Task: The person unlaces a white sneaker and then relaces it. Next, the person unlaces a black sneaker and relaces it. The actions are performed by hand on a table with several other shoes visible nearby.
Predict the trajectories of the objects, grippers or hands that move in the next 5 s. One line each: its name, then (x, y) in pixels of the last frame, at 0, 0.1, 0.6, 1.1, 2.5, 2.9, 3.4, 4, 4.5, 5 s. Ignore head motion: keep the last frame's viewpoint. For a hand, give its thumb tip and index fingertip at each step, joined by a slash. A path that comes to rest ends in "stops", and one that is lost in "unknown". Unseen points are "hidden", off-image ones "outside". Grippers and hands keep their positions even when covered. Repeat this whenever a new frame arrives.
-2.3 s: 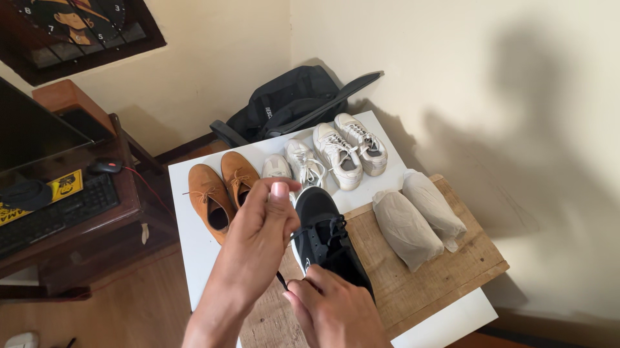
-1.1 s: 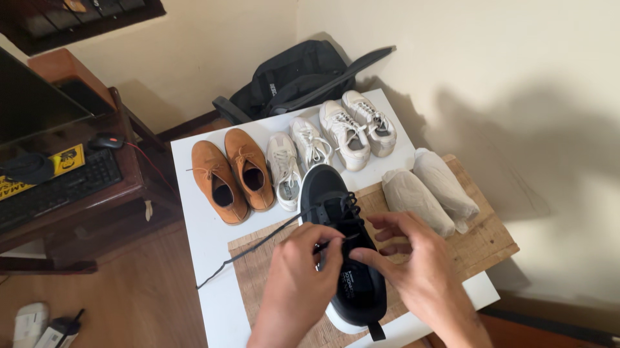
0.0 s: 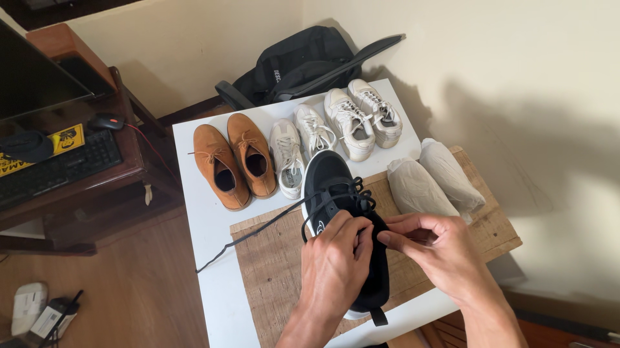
black shoelace: (339, 201) (339, 201) (339, 202) (341, 202) (360, 193) (366, 195) (365, 197) (364, 201) stops
left hand: (371, 232)/(367, 227) (371, 232)/(366, 225) (369, 233)/(367, 227) (369, 238)/(370, 231) (388, 242)/(382, 221) (385, 249)/(370, 219) (382, 249)/(337, 210) (384, 244)/(329, 206) (365, 228)/(356, 219) (366, 240)/(363, 231)
right hand: (387, 240)/(385, 228) (386, 239)/(384, 227) (386, 238)/(383, 227) (391, 235)/(388, 226) (433, 200)/(429, 184) (385, 222)/(379, 227) (387, 226)/(383, 224) (471, 184)/(452, 191) (374, 237)/(374, 228) (379, 239)/(381, 226)

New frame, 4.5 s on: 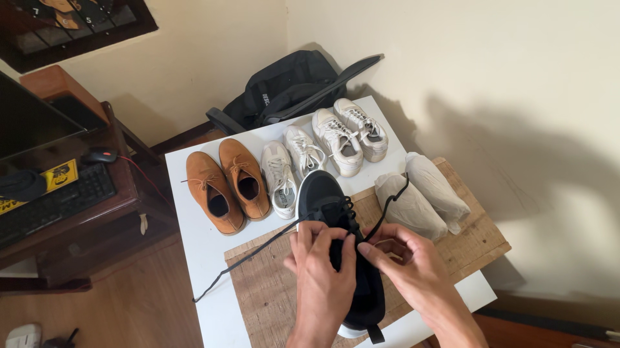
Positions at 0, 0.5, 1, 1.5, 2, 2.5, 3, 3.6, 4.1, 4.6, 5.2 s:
black shoelace: (351, 220) (351, 220) (353, 221) (352, 224) (351, 225) (353, 216) (353, 227) (338, 218) (341, 229) (337, 221) (339, 220)
left hand: (352, 244)/(344, 235) (354, 255)/(350, 246) (362, 259)/(352, 246) (351, 245)/(348, 237) (328, 238)/(323, 230) (347, 254)/(329, 219) (337, 221)/(332, 216) (329, 158)/(359, 182) (344, 239)/(319, 242) (324, 259)/(332, 247) (353, 264)/(350, 261)
right hand: (362, 251)/(363, 242) (368, 253)/(369, 240) (366, 254)/(363, 234) (378, 240)/(370, 240) (378, 240)/(370, 246) (387, 254)/(383, 239) (417, 188)/(399, 189) (318, 238)/(315, 246) (370, 242)/(368, 226) (365, 229)/(361, 233) (371, 260)/(373, 242)

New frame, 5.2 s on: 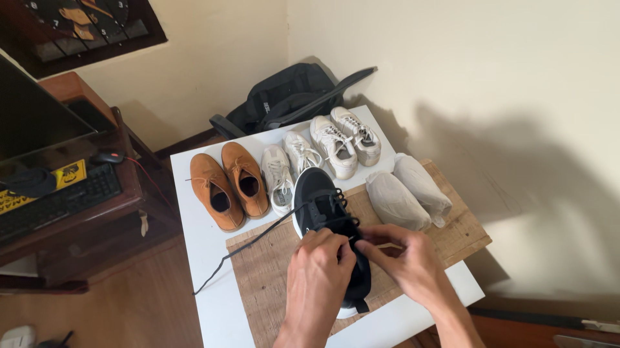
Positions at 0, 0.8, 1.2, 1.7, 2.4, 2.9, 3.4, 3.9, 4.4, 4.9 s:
black shoelace: (334, 213) (336, 210) (335, 211) (333, 210) (331, 211) (332, 208) (346, 215) (342, 216) (331, 217) (311, 212)
left hand: (346, 249)/(343, 247) (344, 250)/(347, 247) (345, 253)/(347, 244) (340, 248)/(343, 242) (338, 253)/(343, 243) (357, 239)/(354, 227) (367, 240)/(314, 207) (363, 243)/(310, 209) (278, 231)/(300, 271) (245, 167)/(263, 162)
right hand: (363, 249)/(365, 234) (368, 241)/(365, 235) (371, 235)/(364, 225) (365, 234)/(360, 226) (361, 243)/(361, 241) (362, 228)/(358, 226) (417, 170)/(412, 170) (360, 220)/(356, 226) (370, 187)/(366, 194) (325, 185)/(322, 190)

